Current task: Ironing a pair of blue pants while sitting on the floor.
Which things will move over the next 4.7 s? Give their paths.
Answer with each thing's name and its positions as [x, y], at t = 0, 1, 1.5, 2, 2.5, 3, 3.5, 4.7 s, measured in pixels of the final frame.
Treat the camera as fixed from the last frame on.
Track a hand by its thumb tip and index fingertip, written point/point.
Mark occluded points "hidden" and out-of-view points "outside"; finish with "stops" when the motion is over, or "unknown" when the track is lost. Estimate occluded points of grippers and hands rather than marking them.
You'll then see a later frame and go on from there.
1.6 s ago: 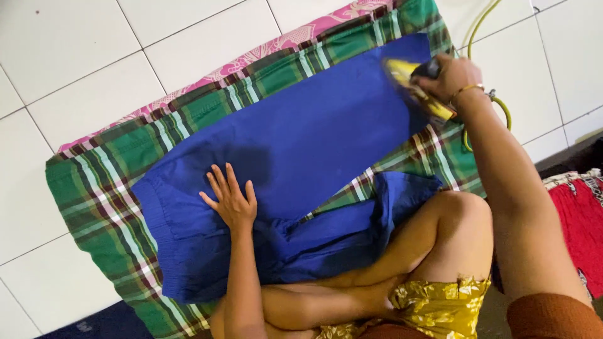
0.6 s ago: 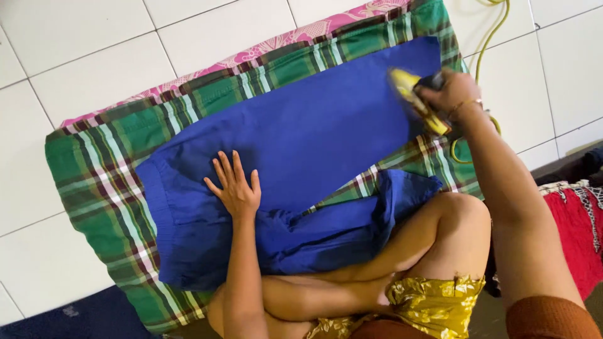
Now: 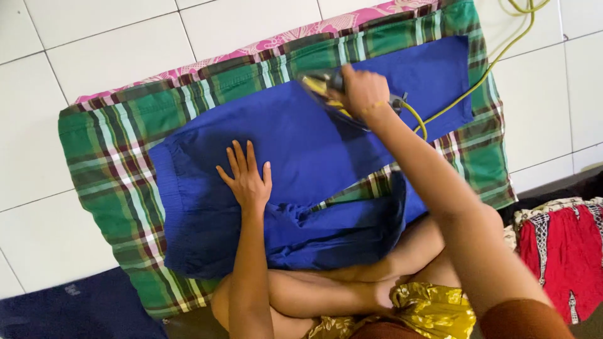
yellow and black clothes iron: [339, 96] [308, 104] [374, 162] [393, 92] [412, 101] [464, 99] [555, 94] [518, 86]
blue pants: [297, 174] [297, 174] [297, 174] [297, 174] [297, 174] [297, 174] [297, 174] [275, 118]
left hand: [268, 162]/[249, 142] [260, 161]/[248, 143] [261, 162]/[247, 142] [260, 163]/[247, 143] [259, 161]/[245, 141] [257, 161]/[244, 140] [249, 160]/[233, 140] [72, 124]/[41, 102]
right hand: [325, 93]/[347, 77] [292, 97]/[309, 85] [359, 175]/[366, 155] [387, 84]/[406, 75] [399, 98]/[427, 91] [465, 88]/[492, 88] [596, 105]/[578, 103] [436, 6]/[446, 8]

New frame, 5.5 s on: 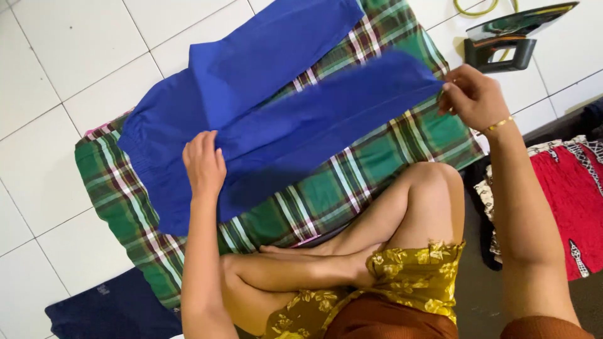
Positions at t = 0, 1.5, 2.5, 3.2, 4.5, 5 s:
blue pants: [254, 118] [241, 131] [253, 115] [247, 129] [261, 152] [265, 142]
left hand: [220, 150]/[218, 137] [57, 254]/[50, 259] [145, 188]/[140, 192] [104, 243]/[99, 252] [275, 142]/[267, 145] [230, 137]/[231, 134]
right hand: [444, 88]/[442, 89] [487, 15]/[492, 17] [470, 84]/[473, 80] [438, 60]/[449, 55] [414, 109]/[423, 112] [419, 99]/[426, 96]

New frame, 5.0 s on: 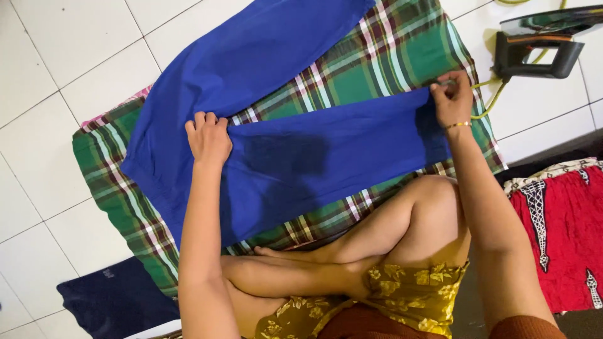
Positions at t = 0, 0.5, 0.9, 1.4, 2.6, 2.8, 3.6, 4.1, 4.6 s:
yellow and black clothes iron: [544, 42] [544, 42] [544, 42] [544, 42] [544, 42] [544, 42] [544, 42] [422, 109] [436, 89]
blue pants: [259, 134] [256, 121] [254, 118] [251, 128] [259, 127] stops
left hand: [223, 128]/[224, 123] [218, 117]/[216, 114] [216, 118]/[213, 115] [304, 188]/[298, 179] [302, 214]/[302, 193] [343, 206]/[346, 180] [372, 191]/[374, 164] [355, 179]/[357, 162] [333, 188]/[320, 165]
right hand: [432, 85]/[441, 81] [422, 62]/[421, 57] [359, 123]/[362, 88] [427, 113]/[440, 105] [440, 124]/[445, 110] [392, 136]/[394, 110] [514, 75]/[549, 73] [399, 117]/[420, 95] [420, 74]/[445, 68]

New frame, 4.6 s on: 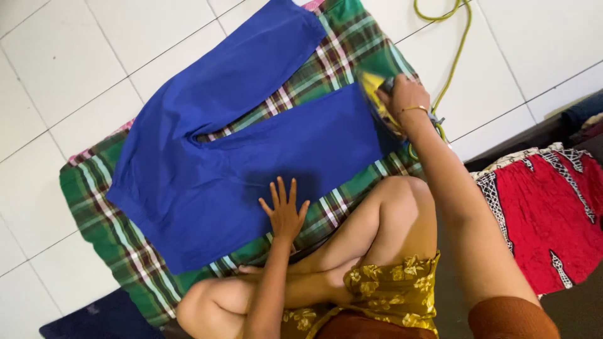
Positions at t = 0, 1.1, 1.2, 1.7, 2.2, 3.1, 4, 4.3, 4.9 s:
yellow and black clothes iron: [388, 104] [382, 100] [381, 96] [342, 104] [376, 143] [289, 194] [266, 197] [285, 188] [215, 231]
left hand: [308, 200]/[295, 179] [307, 203]/[289, 181] [308, 204]/[290, 182] [306, 210]/[286, 187] [296, 213]/[282, 188] [183, 243]/[187, 247] [190, 243]/[178, 244] [185, 240]/[183, 241] [183, 239]/[182, 244]
right hand: [376, 92]/[398, 85] [367, 89]/[392, 83] [367, 82]/[393, 79] [325, 105]/[341, 89] [364, 159]/[365, 137] [273, 217]/[275, 193] [249, 217]/[256, 194] [268, 203]/[281, 184] [203, 253]/[204, 233]

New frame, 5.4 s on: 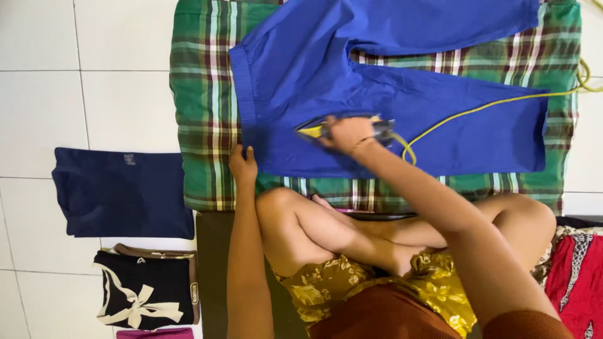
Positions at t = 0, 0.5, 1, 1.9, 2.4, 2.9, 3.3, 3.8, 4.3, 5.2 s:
yellow and black clothes iron: [341, 131] [393, 114] [315, 118] [297, 108] [419, 88] [384, 85] [443, 98] [434, 103] [447, 102] [426, 90]
left hand: [251, 144]/[244, 145] [242, 111]/[236, 115] [239, 116]/[233, 117] [239, 114]/[236, 119] [241, 115]/[236, 117] [240, 115]/[236, 118] [241, 115]/[235, 117] [242, 118]/[236, 120] [295, 106]/[278, 87] [346, 131]/[336, 106]
right hand: [320, 140]/[334, 123] [372, 119]/[395, 107] [292, 128]/[304, 114] [274, 119]/[286, 106] [406, 75]/[433, 74] [366, 74]/[392, 70] [429, 91]/[456, 85] [415, 103]/[435, 89] [430, 100]/[458, 93] [404, 87]/[426, 80]

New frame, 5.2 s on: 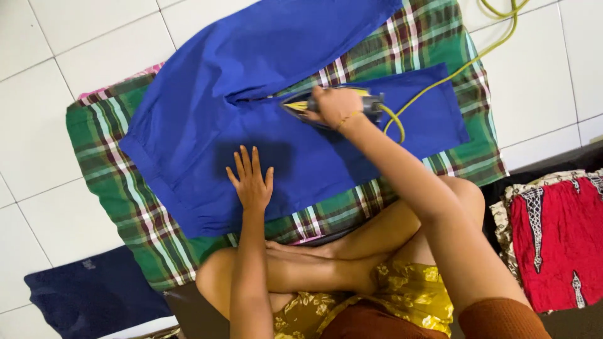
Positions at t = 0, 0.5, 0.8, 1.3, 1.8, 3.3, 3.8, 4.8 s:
yellow and black clothes iron: [328, 106] [435, 97] [342, 107] [382, 108] [336, 158] [302, 176] [237, 179] [285, 118]
left hand: [272, 167]/[253, 148] [270, 168]/[253, 148] [269, 168]/[250, 150] [268, 177]/[248, 156] [217, 204]/[203, 194] [188, 203]/[180, 203] [182, 196]/[173, 198] [257, 166]/[214, 145]
right hand: [305, 112]/[324, 96] [420, 89]/[441, 84] [322, 117]/[336, 97] [360, 114]/[381, 92] [322, 172]/[333, 153] [284, 184]/[301, 162] [218, 192]/[230, 171] [254, 126]/[275, 107]

